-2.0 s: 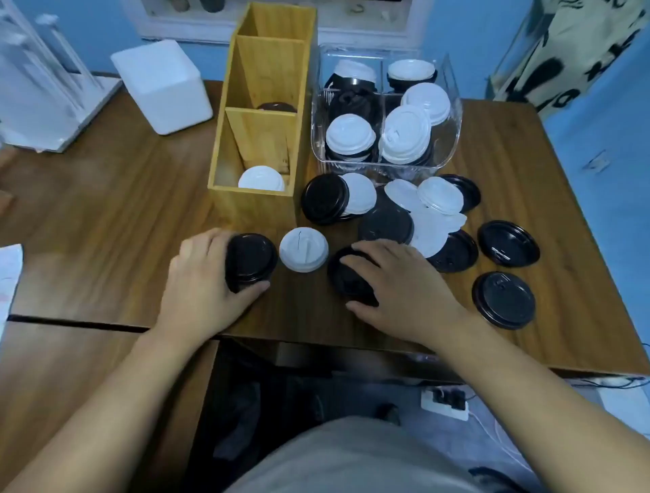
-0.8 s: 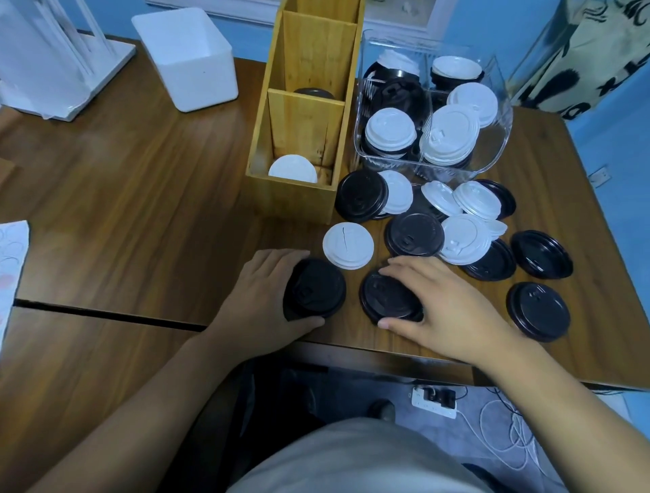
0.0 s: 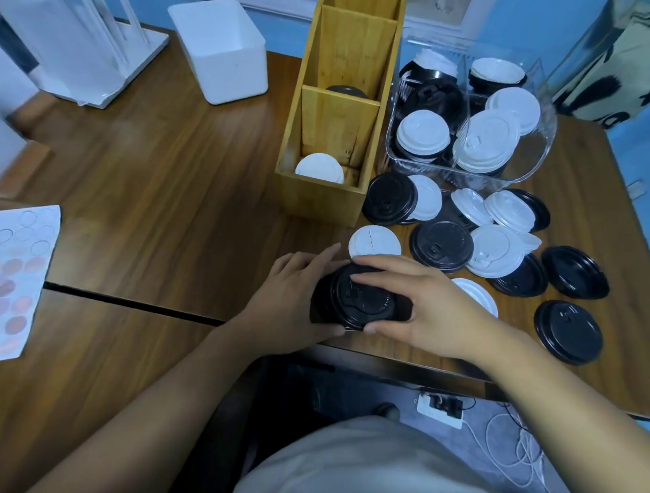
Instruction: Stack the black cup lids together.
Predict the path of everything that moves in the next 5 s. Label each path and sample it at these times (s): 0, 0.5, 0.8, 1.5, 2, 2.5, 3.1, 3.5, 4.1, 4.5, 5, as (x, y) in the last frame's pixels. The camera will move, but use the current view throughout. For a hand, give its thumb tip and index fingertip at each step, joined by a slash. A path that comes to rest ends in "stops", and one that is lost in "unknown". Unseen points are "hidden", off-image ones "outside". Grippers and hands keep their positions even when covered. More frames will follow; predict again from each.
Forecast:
black cup lid: (363, 296) (352, 298) (350, 297) (354, 297) (344, 300) hidden hidden hidden hidden hidden hidden
black cup lid: (442, 244) (442, 244) (442, 244) (442, 244) (382, 278) (357, 296) (354, 295) (359, 294) (357, 293) (351, 283) (347, 285)
black cup lid: (389, 197) (389, 197) (389, 197) (389, 197) (389, 197) (389, 197) (389, 197) (391, 194) (427, 232) (412, 307) (403, 286)
left hand: (347, 329)/(340, 243) (345, 328)/(344, 260) (339, 329)/(341, 256) (352, 325)/(344, 262) (354, 325)/(340, 253) (347, 336)/(342, 260) (354, 329)/(343, 264) (356, 327)/(344, 265) (357, 326)/(343, 262) (353, 318)/(334, 256) (353, 322)/(338, 256)
right hand: (364, 326)/(353, 274) (348, 330)/(337, 278) (344, 328)/(335, 275) (425, 282)/(421, 234) (370, 312)/(378, 251) (349, 319)/(349, 273) (353, 320)/(350, 271) (403, 233)/(393, 211) (429, 262)/(440, 232) (397, 326)/(417, 277) (392, 316)/(401, 257)

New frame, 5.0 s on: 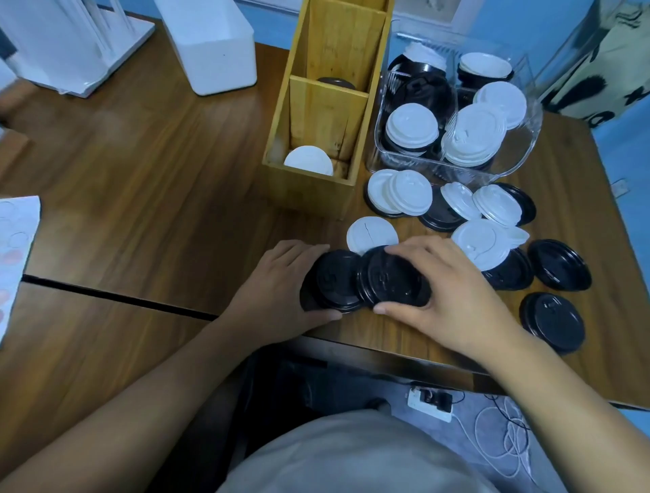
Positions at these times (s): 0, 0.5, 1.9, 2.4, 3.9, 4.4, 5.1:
black cup lid: (391, 278) (340, 280) (415, 302) (419, 301) hidden hidden hidden
black cup lid: (552, 321) (552, 321) (552, 321) (550, 325) (419, 304) stops
black cup lid: (510, 269) (510, 269) (510, 269) (510, 269) (510, 269) (495, 268) (548, 341)
white cup lid: (480, 244) (480, 244) (506, 311) (513, 306) stops
left hand: (341, 314)/(326, 248) (339, 318)/(327, 251) (400, 338)/(404, 273) (404, 336)/(407, 271) (415, 338)/(405, 272) stops
right hand: (379, 308)/(388, 249) (323, 308)/(333, 251) (495, 297)/(492, 276) (537, 342)/(559, 307) (414, 331)/(414, 281) (524, 306)/(511, 281) (543, 306)/(537, 292)

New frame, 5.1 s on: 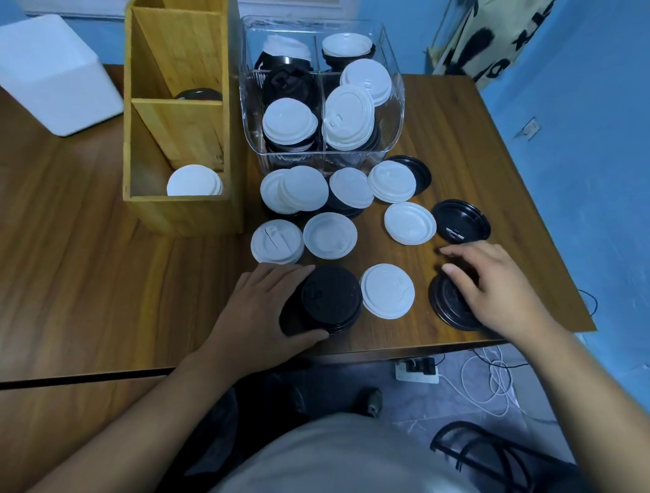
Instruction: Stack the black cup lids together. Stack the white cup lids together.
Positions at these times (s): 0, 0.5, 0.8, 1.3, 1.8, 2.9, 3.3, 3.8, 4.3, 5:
black cup lid: (459, 299) (420, 289) (336, 296) (337, 297) (335, 300) (334, 294) (333, 293) hidden hidden hidden
black cup lid: (460, 222) (460, 222) (460, 222) (460, 222) (460, 222) (449, 286) (450, 281) (336, 294) (334, 295) (449, 269)
left hand: (328, 333)/(312, 269) (329, 332)/(313, 269) (331, 329)/(312, 270) (327, 334)/(311, 269) (328, 336)/(314, 266) (332, 330)/(317, 263) (331, 332)/(317, 263) (333, 332)/(318, 263) (329, 334)/(315, 264) (446, 299)/(445, 234)
right hand: (447, 267)/(442, 255) (402, 317)/(412, 258) (319, 331)/(322, 270) (315, 325)/(322, 274) (313, 329)/(327, 280) (442, 275)/(431, 257) (434, 301)/(446, 256) (335, 327)/(321, 273) (331, 325)/(317, 270) (443, 302)/(439, 243)

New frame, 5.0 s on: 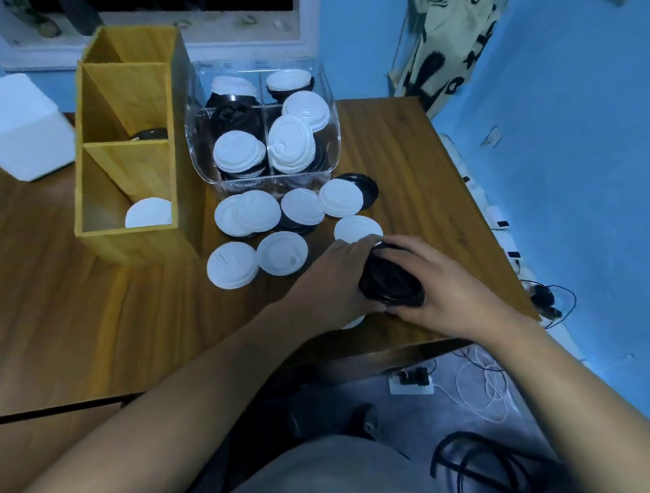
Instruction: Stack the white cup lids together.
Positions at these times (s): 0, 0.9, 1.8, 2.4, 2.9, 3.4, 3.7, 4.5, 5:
black cup lid: (392, 274) (441, 252) stops
white cup lid: (233, 265) hidden (239, 300) (250, 311) (259, 305) hidden hidden hidden hidden
white cup lid: (352, 321) (352, 321) (288, 292) (289, 301) (260, 301) (255, 299) (257, 302) (262, 305) (263, 305)
white cup lid: (282, 253) (282, 253) (282, 253) (282, 253) (282, 253) (282, 253) (282, 253) (282, 253) (339, 290)
left hand: (390, 303)/(384, 242) (286, 283)/(259, 242) (242, 325)/(242, 288) (251, 344)/(245, 276) (275, 330)/(256, 282) (268, 331)/(258, 283) (269, 336)/(262, 280) stops
right hand: (385, 306)/(377, 250) (368, 326)/(356, 301) (298, 329)/(313, 282) (297, 330)/(301, 280) (262, 328)/(278, 283) (259, 327)/(265, 286) (271, 330)/(268, 291) (299, 273)/(290, 256) (336, 264)/(320, 276)

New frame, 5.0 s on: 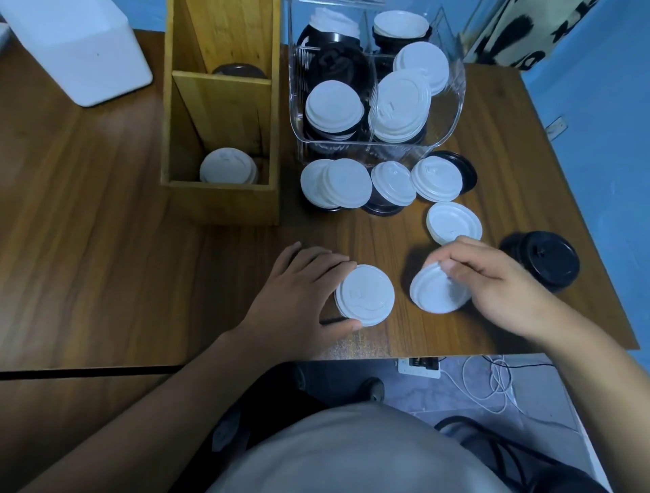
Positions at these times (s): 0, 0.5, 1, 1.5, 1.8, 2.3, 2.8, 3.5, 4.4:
white cup lid: (440, 288) (431, 289) (372, 296) (366, 294) (364, 293) (363, 292) (363, 288) (365, 286) hidden
white cup lid: (454, 223) (454, 223) (454, 223) (454, 223) (454, 223) (454, 223) (436, 233) (428, 279) (370, 287)
right hand: (441, 258)/(423, 270) (424, 313)/(432, 278) (386, 319)/(368, 285) (372, 316)/(359, 283) (367, 321)/(357, 283) (370, 313)/(358, 277) (453, 250)/(438, 242) (415, 305)/(422, 253) (375, 317)/(372, 264)

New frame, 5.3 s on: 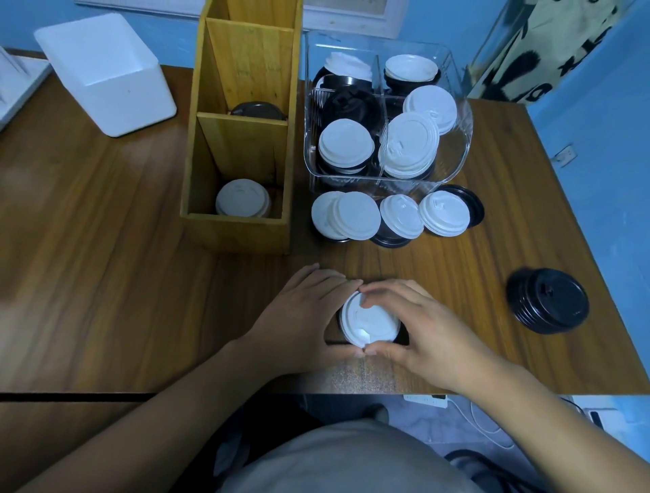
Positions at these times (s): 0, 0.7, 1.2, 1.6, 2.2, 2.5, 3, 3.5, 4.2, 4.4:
white cup lid: (370, 319) (448, 287) stops
white cup lid: (356, 215) (363, 216) (337, 300) (326, 304) (323, 309) (325, 308) (308, 309) hidden hidden hidden
white cup lid: (445, 213) (445, 213) (445, 213) (440, 227) (383, 329) (383, 326) (333, 308) (329, 309) (329, 309) (327, 304)
left hand: (364, 350)/(356, 282) (378, 241)/(367, 187) (354, 334)/(338, 268) (343, 341)/(328, 268) (330, 341)/(316, 268) (319, 336)/(316, 274) (326, 337)/(316, 276) (316, 337)/(315, 278) (328, 341)/(319, 283) (328, 335)/(314, 278)
right hand: (365, 350)/(363, 304) (437, 306)/(424, 275) (434, 244)/(447, 206) (427, 252)/(449, 203) (372, 355)/(382, 290) (379, 358)/(381, 291) (329, 337)/(331, 284) (329, 336)/(325, 285) (327, 342)/(320, 292) (341, 281)/(340, 254)

